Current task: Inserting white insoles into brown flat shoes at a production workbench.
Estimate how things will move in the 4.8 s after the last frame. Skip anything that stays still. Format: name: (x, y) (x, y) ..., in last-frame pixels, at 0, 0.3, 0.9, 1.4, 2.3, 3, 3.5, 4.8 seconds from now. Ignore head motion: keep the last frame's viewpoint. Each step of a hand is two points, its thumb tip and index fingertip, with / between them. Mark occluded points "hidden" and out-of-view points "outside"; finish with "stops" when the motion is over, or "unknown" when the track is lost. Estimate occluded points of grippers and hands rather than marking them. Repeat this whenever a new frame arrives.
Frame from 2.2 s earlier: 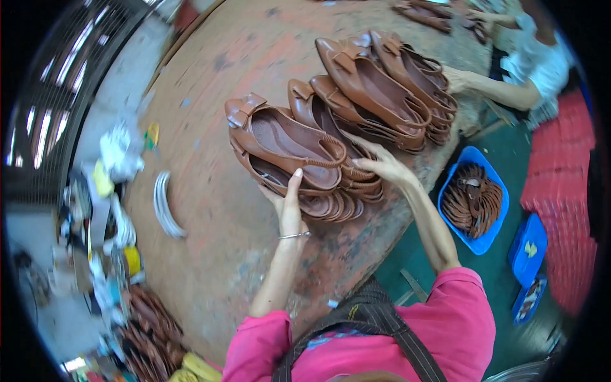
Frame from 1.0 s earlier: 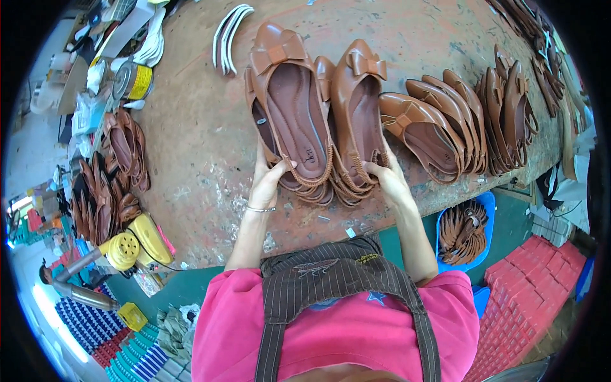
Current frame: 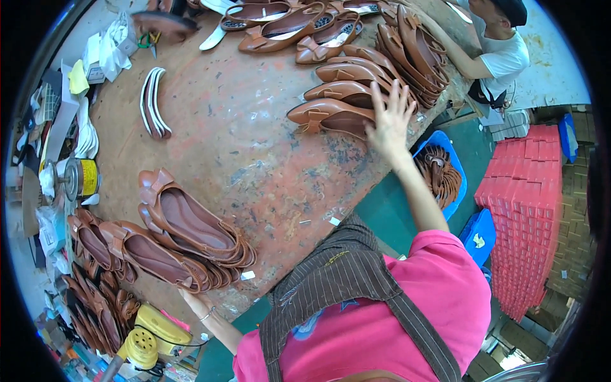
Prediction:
stack of brown bow flats: (158, 260) (157, 259) (165, 252) (161, 256) (94, 179) (93, 172) stops
stack of brown bow flats: (196, 224) (196, 224) (196, 224) (188, 223) (120, 150) stops
stack of brown bow flats: (351, 95) (353, 92) (358, 81) (226, 159) (144, 107) (133, 108) stops
small stack of brown flats: (95, 244) (95, 244) (95, 244) (95, 244) (95, 244) (93, 236) (46, 284) hidden
left hand: (182, 282)/(179, 272) (177, 272)/(179, 263) (202, 269)/(185, 261) (199, 269)/(178, 262) (114, 187)/(99, 186) (125, 244)/(99, 246) (68, 292)/(52, 290) (198, 211)/(184, 197)
right hand: (370, 121)/(375, 82) (384, 102)/(396, 70) (389, 94)/(383, 78) (246, 186)/(247, 175) (157, 121)/(160, 116) (160, 101)/(163, 83) (261, 113)/(259, 98) (427, 50)/(430, 47)

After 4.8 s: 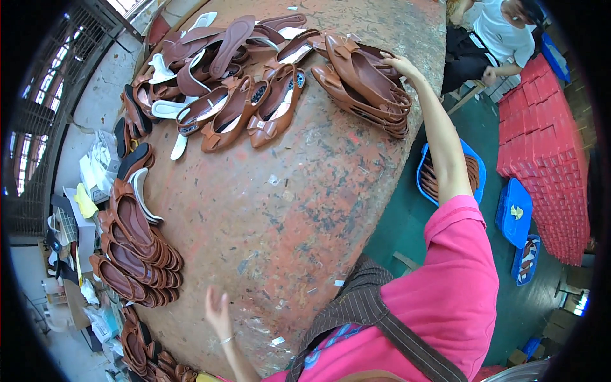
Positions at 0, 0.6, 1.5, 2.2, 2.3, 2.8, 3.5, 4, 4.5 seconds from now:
stack of brown bow flats: (365, 84) (373, 99) (206, 355) (155, 334) stops
bunch of brown and white insoles: (141, 194) (141, 194) (141, 194) (141, 194) (141, 194) (141, 194) (141, 194) (141, 194) (112, 199)
left hand: (223, 296)/(209, 286) (376, 131)/(351, 132) (236, 358)/(231, 363) (192, 353)/(190, 357) (204, 354)/(199, 359) (286, 313)/(265, 311) (290, 318)/(269, 315) (299, 324)/(279, 321) (224, 303)/(210, 309)
right hand: (381, 61)/(385, 54) (412, 132)/(410, 111) (222, 336)/(204, 325) (327, 223)/(316, 207) (351, 217)/(347, 198) (353, 220)/(344, 215) (358, 225)/(347, 218) (365, 229)/(356, 223) (132, 159)/(144, 161)

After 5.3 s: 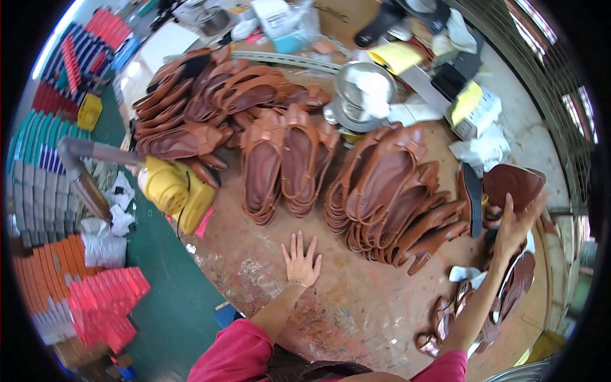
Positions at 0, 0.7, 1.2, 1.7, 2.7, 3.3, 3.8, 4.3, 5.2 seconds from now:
heap of insoles and brown shoes: (506, 282) (506, 282) (506, 282) (506, 282) (477, 272) (420, 309) stops
bunch of brown and white insoles: (513, 186) (195, 22) hidden hidden hidden hidden hidden hidden hidden
brown slingback flat shoe: (471, 199) (471, 199) (471, 199) (471, 199) (471, 199) (471, 199) (471, 199) (471, 199) (464, 229)
brown flat with black sole: (495, 180) (495, 180) (495, 180) (495, 180) (495, 180) (495, 180) (498, 176) (472, 297) hidden
pair of brown flats with black soles: hidden hidden hidden (522, 253) (522, 253) (522, 253) (509, 237) (513, 305) hidden
left hand: (318, 256)/(312, 235) (337, 264)/(333, 245) (319, 253)/(313, 236) (365, 282)/(371, 275) (475, 247)/(487, 230) (360, 322)/(360, 304) (478, 188)/(490, 173) (470, 287)/(464, 265) (470, 221)/(467, 198)
right hand: (515, 195)/(546, 189) (223, 24)/(214, 6) (390, 244)/(390, 232) (467, 364)/(469, 360) (511, 267)/(508, 258) (464, 320)/(459, 309) (477, 227)/(498, 226) (477, 329)/(477, 317) (520, 316)/(530, 310)

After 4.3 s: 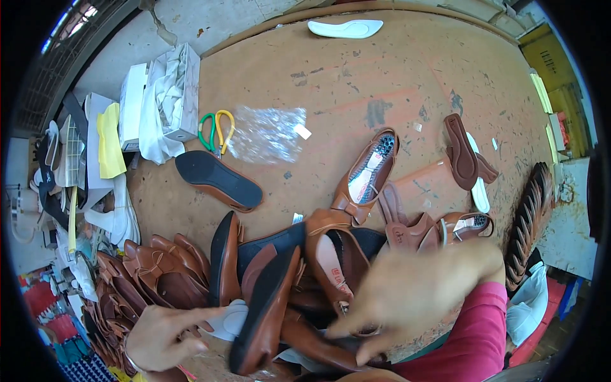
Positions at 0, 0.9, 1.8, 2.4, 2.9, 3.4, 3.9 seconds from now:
brown slingback flat shoe: (220, 180) (169, 269) (263, 377) (254, 381) (253, 378) (263, 372) outside
brown insole with white underside: hidden (457, 183) outside outside (256, 381) (266, 372) (257, 378)
left hand: (215, 329)/(211, 291) (141, 280)/(148, 235) (249, 369)/(251, 362) (243, 371)/(233, 363) (243, 367)/(234, 363) (232, 361)/(233, 361) outside
right hand: (357, 320)/(334, 305) (477, 147)/(484, 106) outside/(349, 368) (264, 378)/(256, 377) (257, 371)/(249, 369) (255, 370)/(241, 367) (260, 370)/(257, 367)

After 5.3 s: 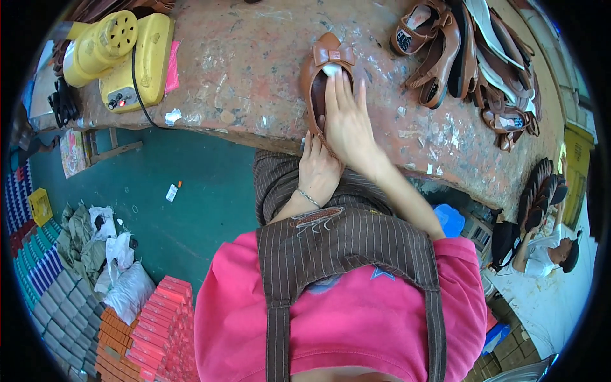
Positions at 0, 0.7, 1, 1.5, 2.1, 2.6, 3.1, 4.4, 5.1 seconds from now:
brown slingback flat shoe: (327, 91) (297, 78) (233, 62) stops
brown slingback flat shoe: (437, 62) (437, 62) (437, 62) (437, 62) (437, 62) (437, 62) (411, 85) (367, 122) (378, 118)
brown slingback flat shoe: (416, 29) (416, 29) (416, 29) (419, 23) (355, 43) stops
brown insole with white underside: (329, 88) (298, 79) (233, 67) stops
brown insole with white underside: hidden hidden hidden (493, 107) (407, 97) (473, 179) (466, 199) (374, 126) (383, 121)
brown insole with white underside: hidden hidden hidden hidden (373, 90) outside (359, 5) stops
left hand: (343, 158)/(335, 129) (292, 143)/(294, 115) (264, 108)/(252, 99) (396, 44)/(397, 33) (383, 123)/(378, 121) outside (392, 94)/(384, 50) (327, 111)/(314, 96) (318, 100)/(314, 106)
right hand: (332, 112)/(330, 80) (408, 78)/(397, 61) (484, 46)/(485, 40) (499, 126)/(496, 122) (406, 131)/(431, 87) (498, 173)/(486, 145) (495, 188)/(483, 160) (345, 125)/(342, 111) (370, 133)/(367, 113)

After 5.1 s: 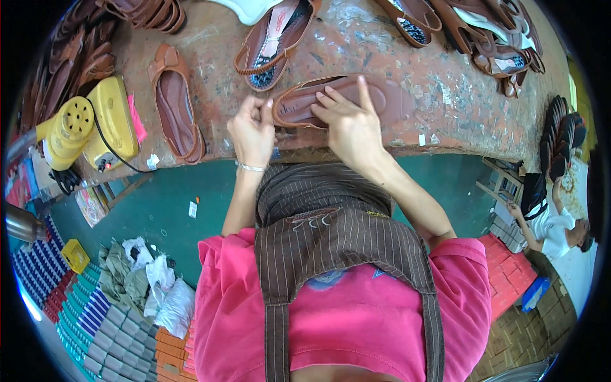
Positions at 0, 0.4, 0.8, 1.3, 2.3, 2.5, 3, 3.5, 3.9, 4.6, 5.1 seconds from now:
brown slingback flat shoe: (336, 103) (354, 96) (357, 91) (362, 89) (338, 125) (187, 107) (174, 101) stops
brown slingback flat shoe: (275, 40) (275, 40) (275, 40) (275, 40) (275, 40) (275, 40) (275, 40) (292, 51) (302, 106) (297, 111) (306, 107)
brown insole with white underside: (344, 103) (364, 95) (354, 96) (361, 88) (337, 134) (183, 120) (173, 106) (168, 108) stops
brown insole with white underside: (246, 9) (246, 9) (246, 9) (246, 9) outside outside (433, 40) (466, 117) (327, 109) (311, 113) (315, 106)
left hand: (272, 103)/(271, 111) (350, 168)/(342, 161) (347, 166)/(353, 137) (350, 167)/(353, 140) (309, 140)/(307, 122) (168, 155)/(161, 147) (165, 131)/(151, 118) (276, 94)/(236, 40) (250, 128)/(223, 102) (253, 111)/(242, 103) (240, 103)/(242, 105)
right hand: (336, 119)/(326, 100) (379, 88)/(384, 72) (365, 91)/(356, 60) (355, 112)/(366, 79) outside outside (436, 49)/(416, 5) (487, 102)/(468, 68) (316, 121)/(302, 108) (282, 123)/(269, 109) (298, 126)/(286, 107)

